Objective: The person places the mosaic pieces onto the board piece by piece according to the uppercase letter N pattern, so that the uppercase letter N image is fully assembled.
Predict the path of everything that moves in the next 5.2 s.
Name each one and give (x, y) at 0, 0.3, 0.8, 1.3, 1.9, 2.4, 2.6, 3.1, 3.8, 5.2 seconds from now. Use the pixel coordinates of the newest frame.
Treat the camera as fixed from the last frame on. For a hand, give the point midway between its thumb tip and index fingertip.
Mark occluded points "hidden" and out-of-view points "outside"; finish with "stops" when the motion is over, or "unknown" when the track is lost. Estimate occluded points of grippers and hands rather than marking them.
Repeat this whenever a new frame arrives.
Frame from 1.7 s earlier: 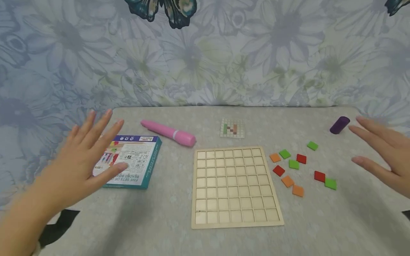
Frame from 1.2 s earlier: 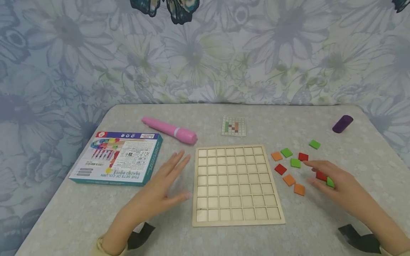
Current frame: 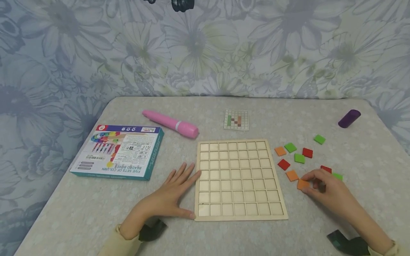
orange square tile: (303, 185) (303, 185) (291, 179) (249, 181) (248, 185) stops
orange square tile: (292, 176) (292, 176) (292, 176) (292, 176) (292, 176) (292, 176) (292, 177) (291, 174) (247, 172) (246, 174)
right hand: (297, 185) (297, 185) (287, 178) (246, 179) (248, 178) (286, 174) (286, 177) (286, 172) (243, 169) (274, 151)

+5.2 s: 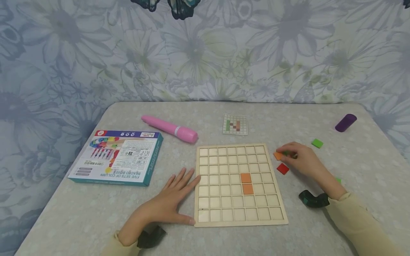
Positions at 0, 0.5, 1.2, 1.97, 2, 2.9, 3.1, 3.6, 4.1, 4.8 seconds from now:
orange square tile: (278, 155) (279, 157) (247, 163) (244, 168) stops
red square tile: (283, 169) (283, 169) hidden hidden hidden (281, 169) (282, 171) (255, 191) (250, 200) (250, 201)
right hand: (273, 155) (273, 157) (244, 160) (246, 160) (248, 159) (278, 170) (279, 170) (254, 190) (248, 198) (300, 169)

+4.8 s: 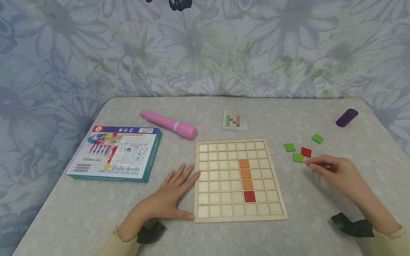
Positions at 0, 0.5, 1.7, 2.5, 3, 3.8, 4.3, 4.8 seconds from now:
red square tile: (324, 170) (323, 169) (244, 172) (236, 185) stops
red square tile: (306, 152) (306, 152) (306, 152) (306, 152) (306, 152) (306, 153) (307, 152) (250, 152)
right hand: (300, 166) (316, 170) (241, 169) (232, 182) (257, 161) (301, 150) (301, 149) (247, 148)

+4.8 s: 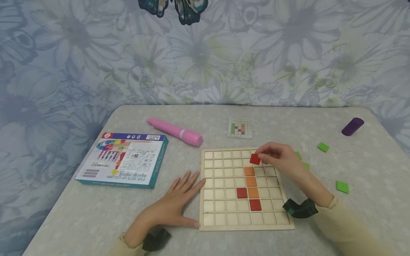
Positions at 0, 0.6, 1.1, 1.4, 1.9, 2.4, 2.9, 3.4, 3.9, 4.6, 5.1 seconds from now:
red square tile: (256, 159) (230, 177) (230, 182) stops
green square tile: (342, 187) (342, 187) (342, 187) (342, 187) (342, 186) (342, 184) (341, 182) (297, 165) (236, 181) (221, 203) (220, 205)
right hand: (253, 154) (226, 174) (226, 178) (231, 173) (312, 169) (334, 183) (337, 177) (296, 163) (235, 179) (217, 200) (218, 200)

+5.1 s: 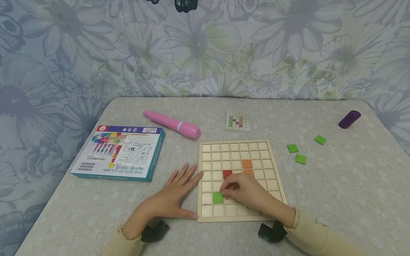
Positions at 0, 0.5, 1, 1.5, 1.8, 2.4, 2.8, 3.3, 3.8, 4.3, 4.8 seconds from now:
green square tile: (300, 159) (300, 159) (300, 159) (300, 161) (299, 164) (262, 151) (226, 169) (218, 183) (218, 187) stops
right hand: (216, 193) (259, 161) (301, 156) (296, 162) (296, 162) (260, 149) (224, 166) (215, 180) (227, 169) (288, 138) (289, 146)

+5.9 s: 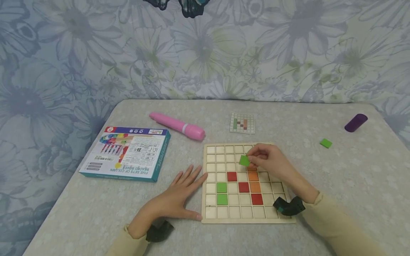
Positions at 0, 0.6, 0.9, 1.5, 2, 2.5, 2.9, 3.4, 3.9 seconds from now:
green square tile: (245, 161) (221, 173) (221, 177) stops
green square tile: (326, 143) (326, 143) (326, 143) (326, 143) (327, 144) (326, 143) (315, 141) (245, 151) hidden
right hand: (243, 157) (218, 170) (217, 173) (285, 145) (325, 140) (320, 143) (312, 139) (243, 148) unknown

